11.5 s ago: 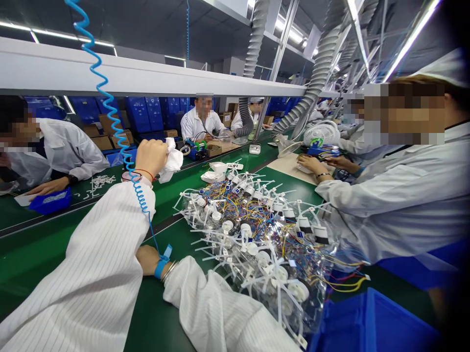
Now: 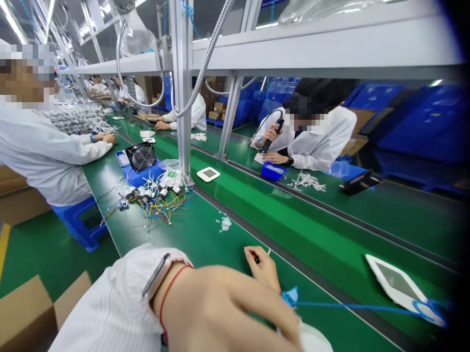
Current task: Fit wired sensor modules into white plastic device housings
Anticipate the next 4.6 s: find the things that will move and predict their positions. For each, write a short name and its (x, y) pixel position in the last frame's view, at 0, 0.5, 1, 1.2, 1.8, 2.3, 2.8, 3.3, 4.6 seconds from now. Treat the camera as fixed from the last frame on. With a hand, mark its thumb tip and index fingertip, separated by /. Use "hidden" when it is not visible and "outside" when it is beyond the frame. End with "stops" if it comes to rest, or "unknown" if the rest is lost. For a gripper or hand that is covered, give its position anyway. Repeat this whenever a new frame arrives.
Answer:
wired pump module with white tubing: hidden hidden (120, 195) (122, 195) (106, 166) (124, 159) (129, 198) (123, 215) (204, 261)
wired pump module with white tubing: hidden hidden hidden hidden (131, 195) (136, 209) (168, 237) (210, 271) (225, 298)
left hand: (272, 339)/(293, 351) (166, 184)/(166, 179) (120, 178)/(117, 177) (123, 186)/(118, 187) (100, 150)/(97, 148) (127, 140)/(128, 138) (113, 153)/(123, 136) (87, 176)/(92, 172) (245, 301)/(248, 310)
right hand: (246, 250)/(242, 251) (242, 246)/(240, 249) (240, 249)/(239, 251) (239, 246)/(238, 248) (227, 231)/(227, 233) (228, 228)/(228, 231) (157, 257)/(168, 221) (223, 256)/(208, 261) (243, 287)/(242, 275)

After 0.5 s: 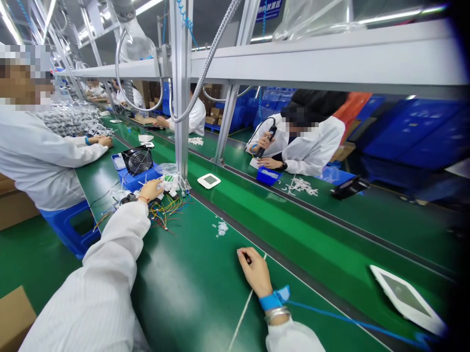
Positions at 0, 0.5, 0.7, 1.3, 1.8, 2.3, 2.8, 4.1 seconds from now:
wired pump module with white tubing: hidden (115, 199) (117, 198) (102, 169) (122, 163) (129, 204) (120, 221) (201, 266)
wired pump module with white tubing: hidden hidden hidden (127, 198) (132, 214) (164, 242) (207, 277) (222, 305)
left hand: (163, 188)/(163, 183) (115, 182)/(112, 180) (118, 190)/(113, 190) (96, 153)/(93, 151) (125, 144)/(126, 141) (113, 158)/(123, 141) (83, 180)/(89, 176) (243, 307)/(246, 317)
right hand: (238, 250)/(236, 254) (237, 254)/(236, 256) (236, 251)/(235, 253) (223, 235)/(224, 238) (225, 233)/(225, 235) (153, 264)/(165, 226) (221, 261)/(206, 267) (240, 293)/(239, 280)

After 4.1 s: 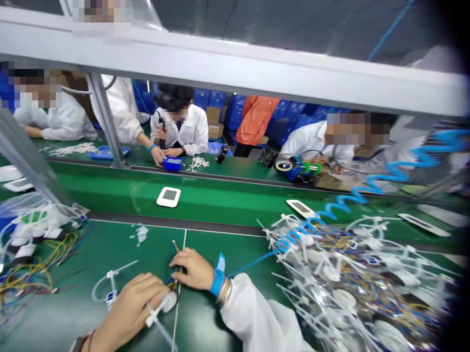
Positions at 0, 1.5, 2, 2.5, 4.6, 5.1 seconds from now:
wired pump module with white tubing: (112, 296) (120, 305) (88, 335) outside hidden hidden
wired pump module with white tubing: (167, 301) hidden hidden (217, 251) (156, 240) (183, 241)
left hand: (166, 295)/(174, 299) (133, 283)/(132, 267) (100, 289)/(102, 288) (22, 236)/(26, 228) (128, 225)/(136, 217) (181, 231)/(185, 221)

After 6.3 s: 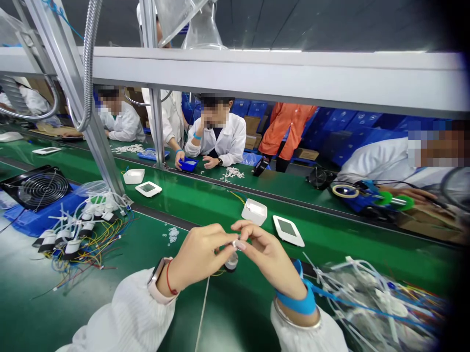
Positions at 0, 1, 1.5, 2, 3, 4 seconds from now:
wired pump module with white tubing: (231, 259) (228, 262) (224, 279) (227, 277) (230, 273) (230, 273)
left hand: (235, 246)/(241, 243) (241, 258)/(246, 246) (125, 218)/(122, 209) (53, 218)/(56, 224) (39, 222)/(43, 226) (82, 215)/(78, 215)

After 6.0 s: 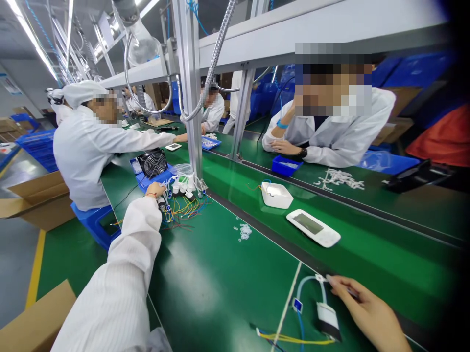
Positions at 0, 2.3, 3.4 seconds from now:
wired pump module with white tubing: (327, 319) outside outside
left hand: (165, 184)/(162, 186) (336, 278)/(366, 265) unknown

